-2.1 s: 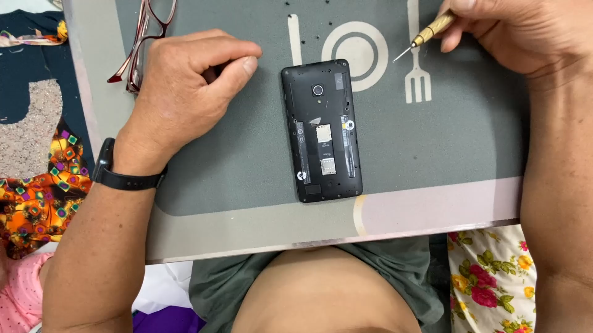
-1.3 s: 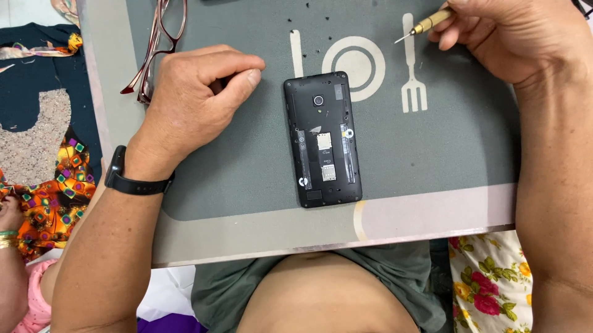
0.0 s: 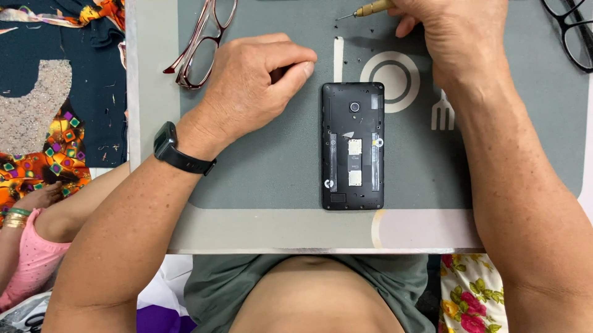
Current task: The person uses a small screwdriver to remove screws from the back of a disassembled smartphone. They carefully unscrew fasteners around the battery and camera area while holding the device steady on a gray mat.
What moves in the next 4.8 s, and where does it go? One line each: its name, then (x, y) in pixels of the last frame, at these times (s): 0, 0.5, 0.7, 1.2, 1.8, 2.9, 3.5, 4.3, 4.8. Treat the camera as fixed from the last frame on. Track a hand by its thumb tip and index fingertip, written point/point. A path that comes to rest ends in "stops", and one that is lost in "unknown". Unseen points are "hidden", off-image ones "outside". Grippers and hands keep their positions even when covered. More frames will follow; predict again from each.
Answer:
small gold screwdriver: (378, 6) (377, 10) (378, 9) (400, 75) (393, 106) (391, 113) stops
tiny black screw: (336, 26) (336, 26) (337, 24) (337, 95) (333, 125) (333, 134) stops
left hand: (305, 61)/(314, 67) (304, 61)/(313, 68) (305, 62)/(314, 68) (301, 58)/(309, 70) (296, 58)/(270, 80) (314, 79)/(313, 72) stops
right hand: (393, 5)/(404, 12) (388, 1)/(402, 7) outside/(402, 8) (395, 71)/(413, 24) (393, 101)/(408, 59) (388, 107)/(401, 69) stops

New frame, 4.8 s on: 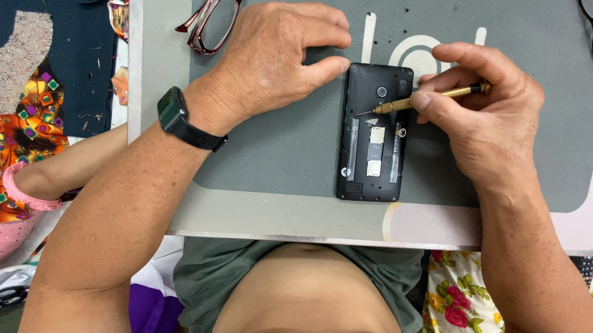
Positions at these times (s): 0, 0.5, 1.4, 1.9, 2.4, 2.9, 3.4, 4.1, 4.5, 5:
small gold screwdriver: (419, 101) (415, 112) (372, 104) (356, 113) (371, 95) (381, 97) (377, 99) (362, 108) (362, 108) (379, 106)
left hand: (342, 56)/(342, 49) (341, 58)/(340, 49) (335, 59)/(337, 54) (337, 56)/(343, 49) (333, 59)/(341, 47) (335, 57)/(345, 50) (334, 59)/(338, 58) (335, 58)/(336, 57) (340, 53)/(335, 60) (323, 72)/(342, 81)
right hand: (416, 95)/(435, 55) (405, 108)/(405, 72) (358, 92)/(343, 64) (380, 101)/(334, 75) (362, 94)/(319, 46) (359, 87)/(345, 57) (393, 92)/(336, 62) (389, 79)/(346, 52) (376, 102)/(315, 76) (389, 102)/(358, 93)

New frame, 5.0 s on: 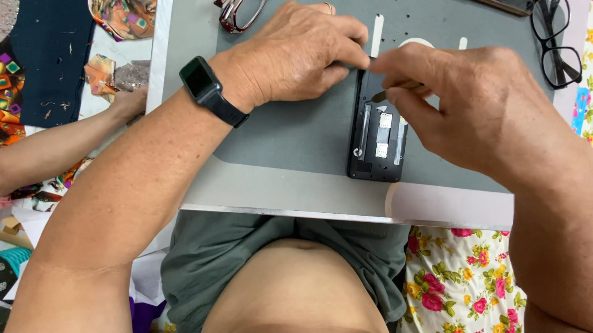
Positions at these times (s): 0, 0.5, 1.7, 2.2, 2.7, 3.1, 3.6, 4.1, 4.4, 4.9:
small gold screwdriver: (400, 88) (412, 82) (390, 93) (401, 89) (404, 87) (403, 86) (401, 86) (402, 87) (407, 82) (398, 88)
left hand: (338, 64)/(355, 73) (346, 61)/(353, 72) (343, 60)/(344, 75) (347, 59)/(363, 68) (346, 59)/(348, 77) (344, 58)/(352, 70) (348, 58)/(359, 66) (348, 60)/(358, 68) (349, 61)/(351, 71) (348, 62)/(365, 63)
right hand: (409, 85)/(384, 76) (387, 76)/(393, 61) (408, 67)/(386, 48) (403, 85)/(365, 59) (407, 85)/(378, 51) (414, 90)/(371, 57) (405, 79)/(371, 52) (407, 81)/(375, 51) (381, 75)/(388, 35) (404, 94)/(362, 50)

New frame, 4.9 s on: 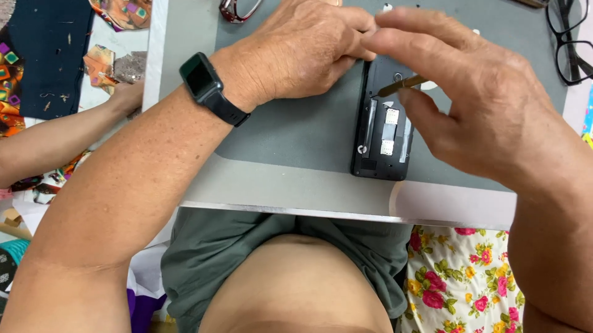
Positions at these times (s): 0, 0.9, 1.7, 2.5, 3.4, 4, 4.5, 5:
small gold screwdriver: (408, 82) (394, 89) (393, 89) (398, 86) (403, 85) (391, 92) (393, 93) (395, 94)
left hand: (355, 54)/(372, 55) (353, 49)/(353, 65) (354, 49)/(359, 63) (353, 49)/(356, 66) (349, 48)/(358, 64) (348, 34)/(379, 48) unknown
right hand: (414, 89)/(371, 41) (392, 60)/(431, 79) (405, 69)/(393, 49) (403, 62)/(401, 34) (416, 67)/(396, 39) (421, 69)/(384, 44) unknown

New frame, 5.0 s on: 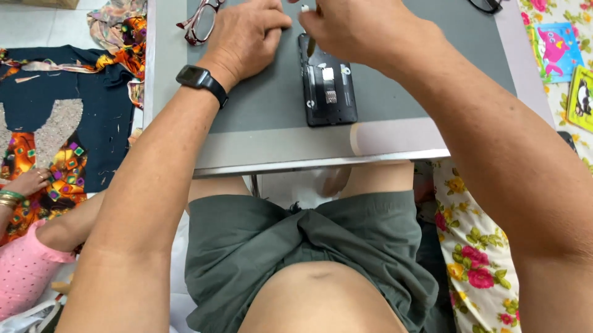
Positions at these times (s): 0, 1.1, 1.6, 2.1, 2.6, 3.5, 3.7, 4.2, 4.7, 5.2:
small gold screwdriver: (311, 44) (307, 32) (306, 36) (306, 35) (312, 24) (306, 38) (308, 42) (309, 36) (311, 28) (305, 38)
left hand: (273, 24)/(288, 28) (290, 28)/(293, 38) (289, 30)/(279, 40) (290, 29)/(292, 38) (293, 28)/(280, 39) (293, 28)/(291, 42) (292, 30)/(303, 36) (283, 37)/(263, 38) (292, 30)/(286, 39) (292, 31)/(276, 41)
right hand: (320, 15)/(344, 28) (323, 5)/outside (312, 12)/(283, 2) (325, 12)/(283, 2) (305, 18)/(275, 4) (317, 20)/(284, 17) (310, 20)/(289, 3) (316, 5)/(288, 21) (335, 22)/(283, 4) (313, 14)/(284, 10)

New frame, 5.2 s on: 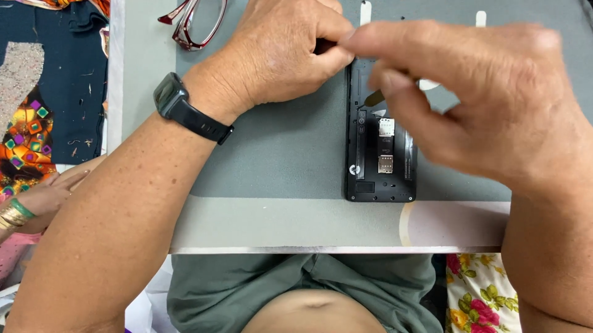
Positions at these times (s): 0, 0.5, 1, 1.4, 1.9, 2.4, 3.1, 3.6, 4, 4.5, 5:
small gold screwdriver: (378, 96) (406, 73) (402, 73) (403, 76) (397, 76) (405, 73) (393, 86) (391, 88) (396, 82) (384, 90) (389, 88)
left hand: (342, 46)/(317, 60) (335, 44)/(361, 54) (334, 46)/(360, 58) (335, 47)/(356, 61) (337, 44)/(343, 64) (341, 45)/(354, 60) (341, 46)/(355, 59) (339, 45)/(352, 60) (337, 44)/(342, 63) (341, 44)/(358, 58) (343, 41)/(353, 57)
right hand: (400, 58)/(352, 43) (418, 60)/(381, 9) (408, 55)/(375, 29) (380, 68)/(360, 54) (391, 65)/(381, 51) (384, 63)/(382, 22) (387, 50)/(386, 27) (407, 45)/(379, 42) (399, 46)/(379, 39) (393, 53)/(380, 41) (387, 42)/(385, 25)

